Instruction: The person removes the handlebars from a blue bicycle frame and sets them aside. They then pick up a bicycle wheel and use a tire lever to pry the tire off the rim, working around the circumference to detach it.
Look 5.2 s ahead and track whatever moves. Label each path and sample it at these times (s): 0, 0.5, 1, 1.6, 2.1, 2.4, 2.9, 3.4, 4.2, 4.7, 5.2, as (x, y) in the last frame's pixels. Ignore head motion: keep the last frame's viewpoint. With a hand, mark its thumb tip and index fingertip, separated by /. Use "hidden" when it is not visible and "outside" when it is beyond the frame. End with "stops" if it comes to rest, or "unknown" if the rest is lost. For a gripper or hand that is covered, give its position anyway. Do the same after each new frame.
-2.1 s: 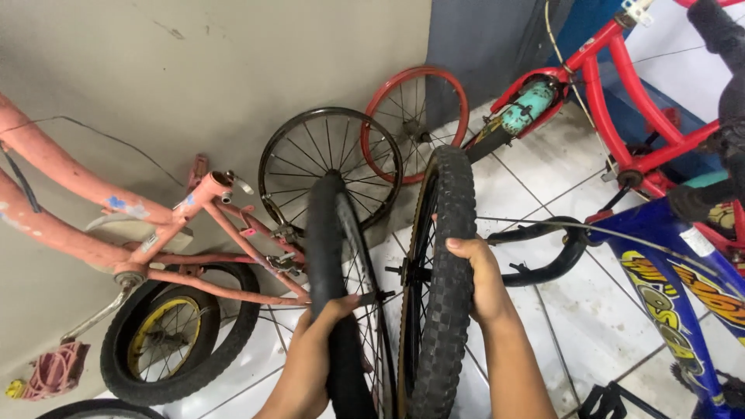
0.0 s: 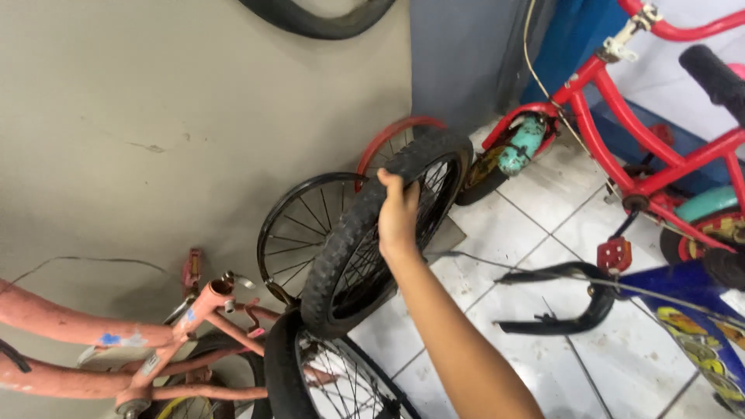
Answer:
black tire wheel with silver rim: hidden hidden (349, 379) outside outside (383, 418) (407, 412) (491, 410) (562, 404) (555, 391) (526, 375)
knobby wheel with tan sidewall: (388, 233) (364, 229) (362, 220) stops
right hand: (381, 173)/(400, 174) (326, 154)/(359, 164) (371, 323)/(354, 290) outside/(411, 370) outside/(423, 397) outside/(444, 397) outside/(477, 399) outside/(564, 408) outside/(645, 385) outside/(651, 371) (629, 416)/(628, 371)

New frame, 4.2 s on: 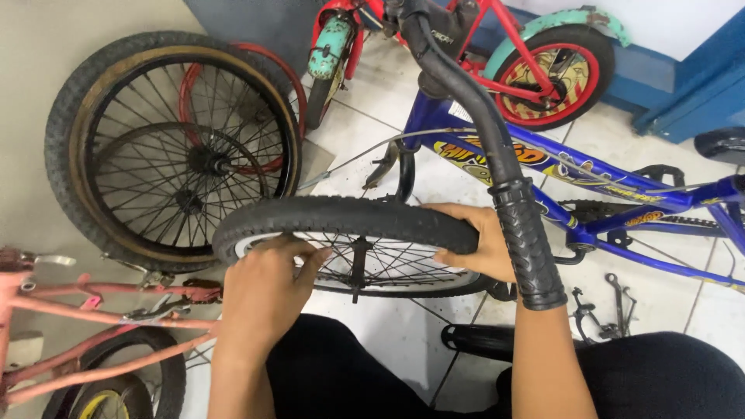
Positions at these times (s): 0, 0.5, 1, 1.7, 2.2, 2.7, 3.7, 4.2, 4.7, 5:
black tire wheel with silver rim: (355, 247) (357, 241) (331, 237) (322, 230) (328, 243) (309, 245) (331, 255) (333, 253) (323, 230) (318, 221)
left hand: (326, 254)/(315, 260) (361, 245)/(359, 248) (321, 258)/(326, 262) (327, 225)/(339, 225) (326, 263)/(337, 264) (307, 264)/(306, 285) (377, 283)/(344, 271) (378, 283)/(347, 281) (303, 272)/(324, 256) (317, 242)/(317, 249)
right hand: (433, 257)/(423, 209) (442, 246)/(428, 197) (413, 237)/(410, 203) (400, 207)/(407, 180) (401, 210)/(410, 191) (390, 228)/(380, 216) (418, 219)/(419, 208) (416, 213)/(416, 207) (391, 206)/(395, 190) (391, 209)/(393, 181)

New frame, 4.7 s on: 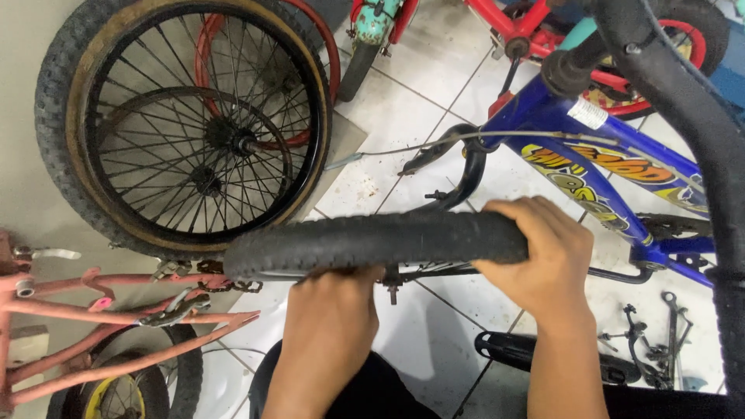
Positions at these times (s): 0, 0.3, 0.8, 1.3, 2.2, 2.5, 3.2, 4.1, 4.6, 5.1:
black tire wheel with silver rim: (384, 250) (379, 240) (379, 257) (365, 312) (325, 302) (314, 295) (311, 288) (313, 282) (381, 311) (394, 292)
left hand: (356, 297)/(379, 278) (375, 264)/(374, 272) (372, 286)/(375, 267) (385, 312)/(371, 283) (308, 329)/(287, 264) (285, 333)/(271, 262) (286, 327)/(257, 258) (325, 335)/(316, 277) (412, 305)/(364, 252) (393, 251)/(360, 245)
right hand: (474, 230)/(485, 213) (471, 232)/(482, 201) (441, 313)/(445, 238) (426, 381)/(406, 340) (379, 239)/(380, 202) (368, 233)/(358, 189) (367, 224)/(351, 181) (360, 260)/(362, 203) (418, 293)/(396, 255) (434, 361)/(433, 267)

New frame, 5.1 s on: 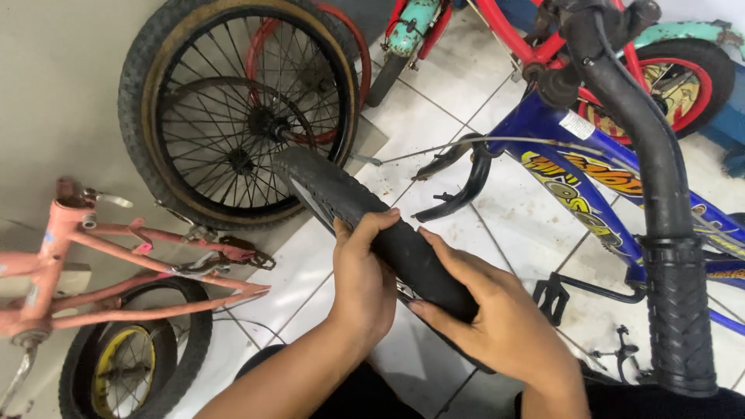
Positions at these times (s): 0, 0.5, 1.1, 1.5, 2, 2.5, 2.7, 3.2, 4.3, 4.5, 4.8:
black tire wheel with silver rim: (390, 250) (345, 266) (312, 244) (302, 259) (323, 263) (349, 252) (365, 253) (387, 238) (380, 203) (378, 203) (378, 214)
left hand: (393, 215)/(368, 211) (359, 261)/(356, 253) (270, 312)/(286, 262) (250, 317)/(269, 284) (285, 310)/(295, 274) (311, 291)/(301, 274) (300, 289)/(307, 266) (393, 262)/(399, 203) (410, 197)/(381, 162) (418, 196)/(388, 164) (439, 195)/(411, 171)
right hand: (416, 311)/(425, 232) (393, 271)/(373, 234) (372, 205)/(354, 180) (358, 226)/(339, 210) (379, 235)/(368, 221) (430, 238)/(429, 210) (446, 241)/(453, 223) (438, 245)/(454, 216) (463, 191)/(476, 153) (444, 190)/(452, 150) (448, 203)/(454, 156)

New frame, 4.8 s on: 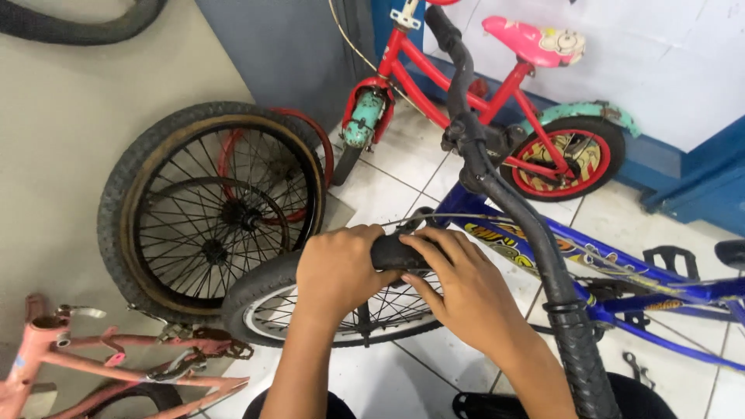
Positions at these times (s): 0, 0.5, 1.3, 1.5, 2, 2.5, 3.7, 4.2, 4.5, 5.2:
black tire wheel with silver rim: (349, 291) (362, 297) (347, 285) (342, 271) (346, 262) (352, 262) (347, 282) (344, 276) (344, 280) (366, 277)
blue bicycle frame: (559, 254) (559, 254) (559, 254) (559, 254) (535, 238) (539, 248) (566, 259) (555, 222) (574, 216) (608, 229)
left hand: (400, 266)/(374, 248) (411, 280)/(389, 244) (374, 281)/(361, 248) (359, 272)/(353, 241) (370, 264)/(346, 240) (360, 273)/(347, 244) (366, 276)/(341, 258) (359, 271)/(338, 258) (369, 274)/(346, 256) (394, 274)/(371, 253)
right hand: (407, 275)/(405, 235) (442, 263)/(449, 240) (425, 226)/(447, 224) (417, 206)/(450, 221) (425, 217)/(428, 211) (424, 226)/(426, 226) (442, 209)/(450, 223) (447, 202)/(439, 210) (462, 188)/(456, 198) (484, 188)/(479, 195)

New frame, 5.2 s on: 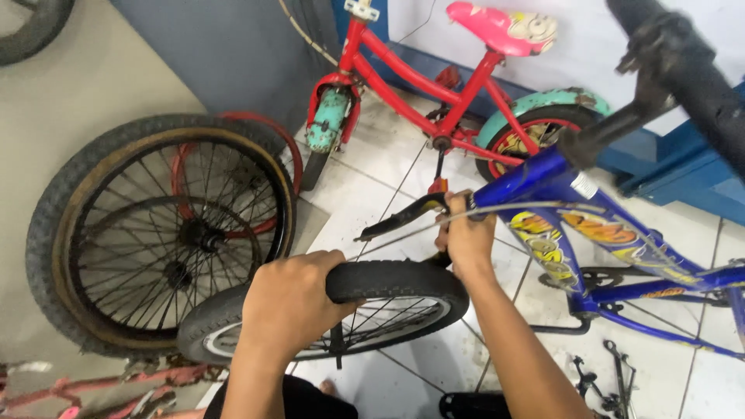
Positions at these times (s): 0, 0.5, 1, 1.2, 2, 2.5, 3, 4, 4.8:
black tire wheel with silver rim: (328, 312) (340, 311) (335, 309) (335, 315) (268, 308) (274, 319) (254, 319) (261, 278) (286, 292)
blue bicycle frame: (582, 233) (592, 240) (605, 243) (606, 242) (625, 251) (585, 239) (570, 238) (645, 255) (632, 252)
left hand: (359, 305)/(332, 284) (367, 302)/(338, 284) (350, 302)/(322, 282) (346, 307)/(321, 289) (254, 315)/(252, 282) (291, 312)/(282, 288) (245, 307)/(241, 294) (211, 295)/(200, 255) (267, 294)/(260, 273)
right hand: (452, 197)/(447, 206) (453, 201)/(447, 208) (459, 202)/(463, 210) (461, 207)/(461, 214) (478, 210)/(488, 219) (465, 214)/(474, 220) (494, 211)/(497, 207) (497, 221)/(506, 231) (498, 225)/(506, 236)

